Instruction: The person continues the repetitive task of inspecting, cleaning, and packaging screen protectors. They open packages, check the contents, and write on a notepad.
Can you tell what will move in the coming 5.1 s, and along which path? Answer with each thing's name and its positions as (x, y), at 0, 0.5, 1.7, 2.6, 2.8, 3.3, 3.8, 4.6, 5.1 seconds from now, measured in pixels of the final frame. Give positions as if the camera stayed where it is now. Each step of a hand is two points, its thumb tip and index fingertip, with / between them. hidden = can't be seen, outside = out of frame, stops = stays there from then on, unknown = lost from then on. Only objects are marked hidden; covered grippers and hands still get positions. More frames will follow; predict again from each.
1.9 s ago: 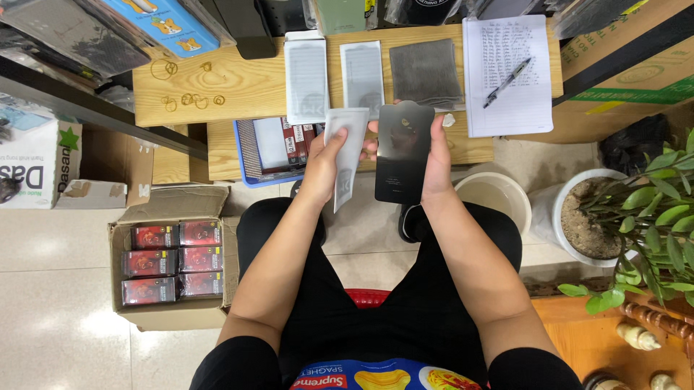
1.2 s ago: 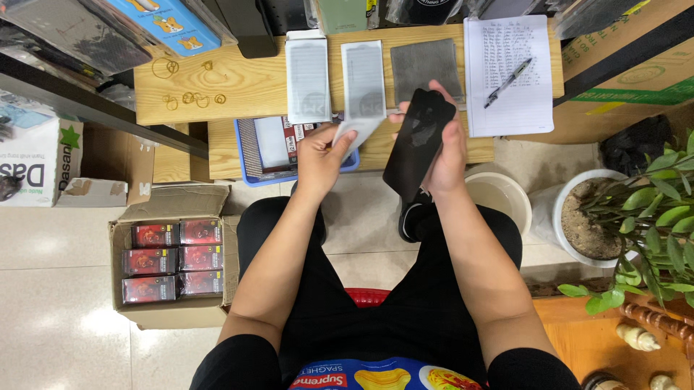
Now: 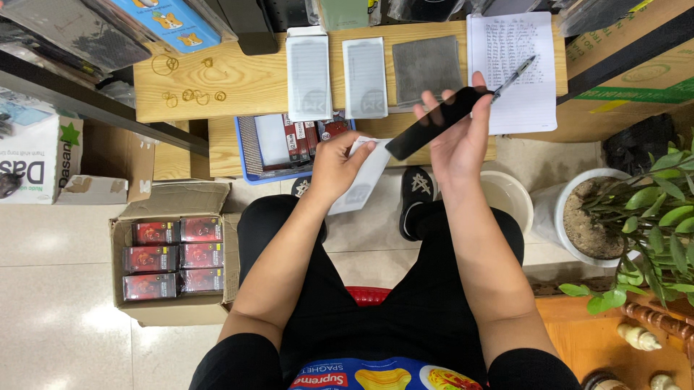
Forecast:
black screen protector: (436, 124) (421, 125) hidden hidden hidden hidden hidden hidden hidden
white paper sleeve: (360, 175) (362, 152) (356, 168) (357, 144) (345, 145) (362, 123) (397, 148) (346, 115) (342, 111)
left hand: (372, 149)/(376, 147) (372, 150)/(376, 149) (369, 142)/(369, 144) (353, 129)/(349, 123) (320, 110)/(327, 124) (345, 125)/(349, 141) (394, 153)/(377, 159) (329, 119)/(338, 132) (316, 113)/(324, 124)
right hand: (491, 101)/(474, 82) (482, 101)/(469, 97) (369, 157)/(369, 132) (359, 177)/(358, 167) (344, 189)/(344, 188) (350, 167)/(351, 175) (410, 110)/(406, 122) (359, 160)/(359, 166) (364, 159)/(366, 170)

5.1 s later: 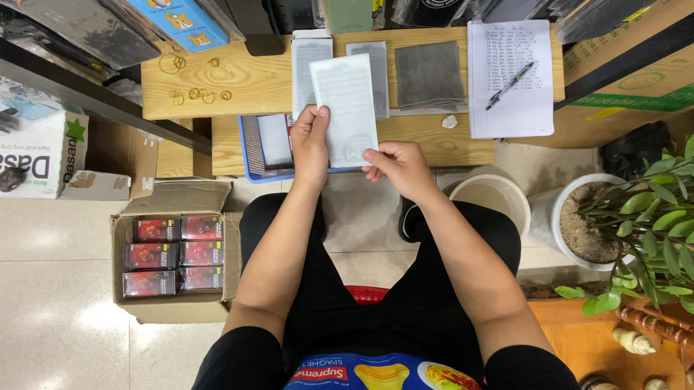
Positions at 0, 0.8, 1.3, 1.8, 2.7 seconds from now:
white paper sleeve: (346, 112) (342, 105) (395, 127) (340, 98) (313, 81)
left hand: (320, 113)/(328, 124) (331, 115)/(324, 99) (410, 171)/(398, 147) (323, 111)/(321, 106) (332, 105)/(299, 86)
right hand: (367, 159)/(368, 169) (369, 168)/(367, 141) (385, 148)/(378, 145) (382, 134)/(378, 130) (371, 149)/(366, 144)

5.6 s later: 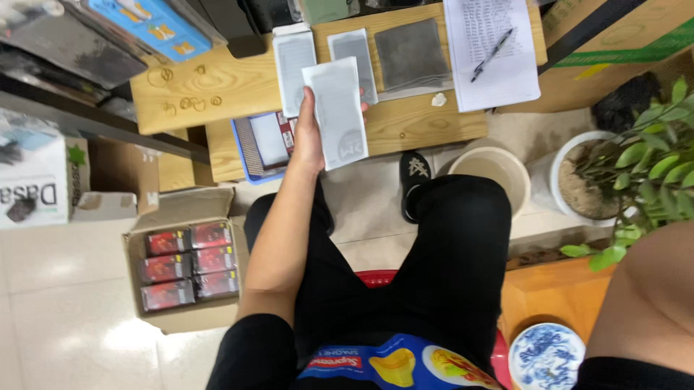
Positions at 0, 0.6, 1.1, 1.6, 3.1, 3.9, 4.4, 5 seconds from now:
white paper sleeve: (337, 114) (337, 113) (332, 109) (322, 101) (374, 144) (381, 156) (378, 151) (353, 153)
black screen protector: hidden hidden hidden hidden (397, 83) (442, 72) (446, 72) (376, 134)
left hand: (303, 92)/(346, 88) (303, 89)/(350, 87) (302, 85)/(348, 82) (285, 81)/(342, 77) (377, 125)/(400, 123) (377, 151)/(412, 144) (375, 137)/(410, 138) (359, 108)/(398, 118)

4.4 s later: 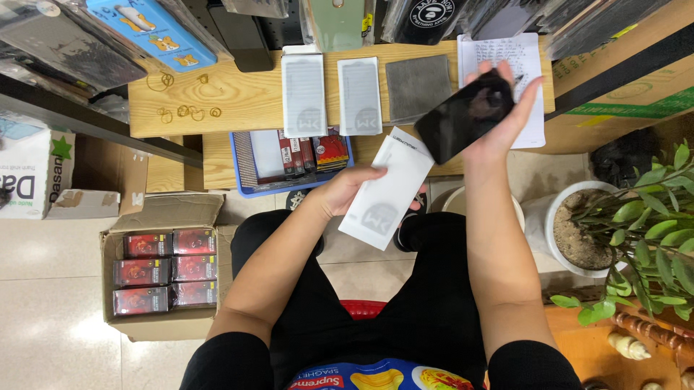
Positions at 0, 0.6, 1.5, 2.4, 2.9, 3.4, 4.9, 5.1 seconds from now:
white paper sleeve: (386, 190) (360, 189) (335, 163) (310, 139) (339, 164) (308, 132) (335, 154) (333, 152)
black screen protector: (464, 116) (386, 172) (361, 151) (332, 132) (365, 158) (332, 131) (358, 150) (356, 148)
left hand: (385, 176)/(421, 179) (371, 144)/(410, 158) (343, 132)/(377, 132) (303, 117)/(350, 114) (346, 135)/(384, 145) (303, 112)/(354, 112) (339, 134)/(368, 133) (333, 132)/(377, 134)
right hand: (540, 86)/(501, 73) (431, 108)/(391, 109) (377, 155)/(375, 103) (341, 212)/(317, 177) (395, 156)/(387, 103) (330, 228)/(307, 193) (384, 152)/(382, 100) (385, 153)/(385, 99)

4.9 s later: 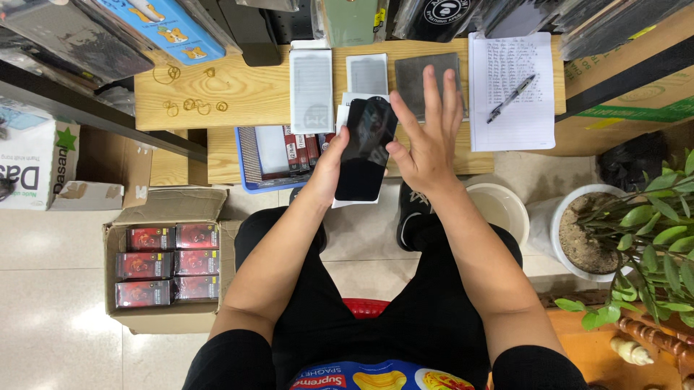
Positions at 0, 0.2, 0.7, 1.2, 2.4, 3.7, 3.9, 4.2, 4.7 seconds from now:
white paper sleeve: (342, 152) (340, 149) (357, 114) (311, 122) (309, 136) (365, 151) (369, 135) (367, 135) (350, 126)
black screen protector: (365, 148) (364, 146) (338, 128) (298, 110) (315, 114) (381, 165) (379, 156) (392, 157) (418, 151)
left hand: (346, 132)/(376, 131) (341, 129)/(385, 132) (313, 107)/(357, 103) (264, 103)/(316, 84) (275, 104)/(329, 94) (394, 160)/(388, 113) (399, 160)/(379, 98) (384, 150)/(370, 103) (363, 134)/(355, 105)
right hand: (393, 151)/(392, 98) (394, 152)/(395, 97) (385, 161)/(363, 125) (372, 183)/(340, 160) (361, 196)/(344, 152) (402, 150)/(382, 117) (388, 143)/(395, 101) (407, 135)/(401, 96) (461, 122)/(408, 100)

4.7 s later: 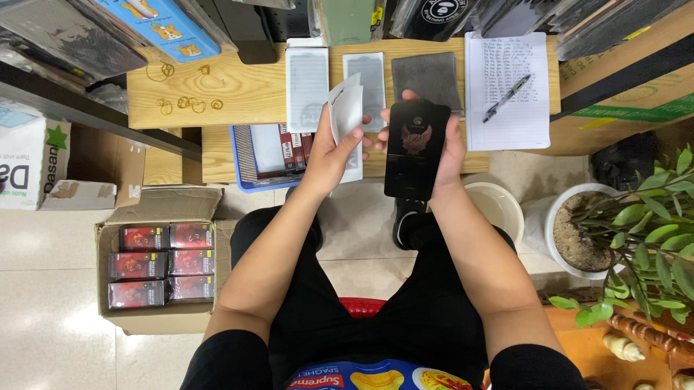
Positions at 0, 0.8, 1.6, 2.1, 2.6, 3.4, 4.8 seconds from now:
white paper sleeve: (347, 126) (355, 125) (351, 127) (350, 127) (352, 128) (356, 133) (367, 161)
black screen protector: (415, 151) (403, 147) (395, 150) (396, 149) (396, 150) (408, 144) (436, 115)
left hand: (361, 133)/(352, 104) (372, 136)/(365, 118) (372, 132)/(360, 104) (369, 132)/(360, 105) (370, 135)/(363, 110) (369, 135)/(376, 118) (378, 146)/(375, 150)
right hand: (458, 122)/(405, 100) (441, 113)/(396, 96) (431, 124)/(397, 100) (436, 118)/(397, 97) (435, 115)/(397, 95) (441, 119)/(413, 90) (491, 92)/(478, 87)

